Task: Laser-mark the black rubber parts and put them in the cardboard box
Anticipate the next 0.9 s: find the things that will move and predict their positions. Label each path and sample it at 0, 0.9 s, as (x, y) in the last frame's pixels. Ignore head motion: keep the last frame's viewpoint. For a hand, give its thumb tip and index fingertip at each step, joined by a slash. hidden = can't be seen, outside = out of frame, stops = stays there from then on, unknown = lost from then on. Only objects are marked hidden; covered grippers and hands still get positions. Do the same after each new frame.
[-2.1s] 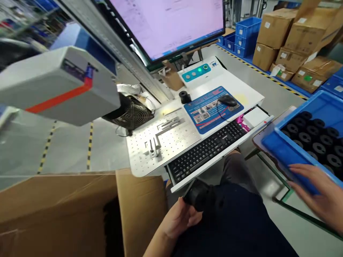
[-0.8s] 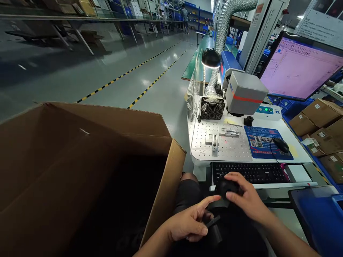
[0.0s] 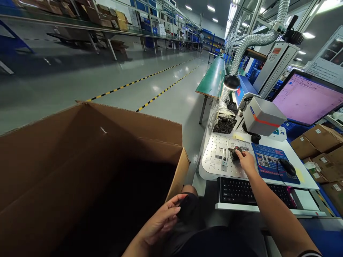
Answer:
right hand: (237, 150)/(239, 156) (234, 157)/(235, 155)

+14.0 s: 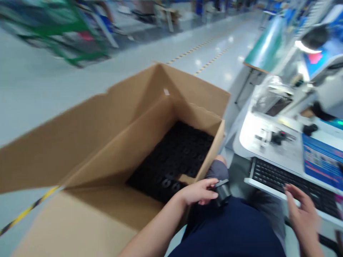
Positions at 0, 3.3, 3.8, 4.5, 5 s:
black rubber part: (277, 138) outside outside hidden hidden
black rubber part: (222, 191) hidden hidden (285, 219) (279, 214)
right hand: (288, 194)/(289, 187) outside outside outside/(341, 232) (288, 230)/(275, 207)

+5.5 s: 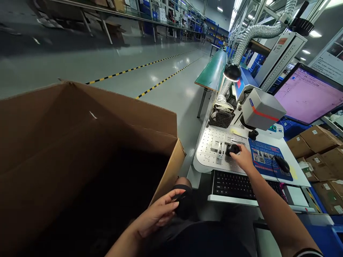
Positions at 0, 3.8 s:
right hand: (232, 153)/(235, 146) (244, 203)/(240, 194)

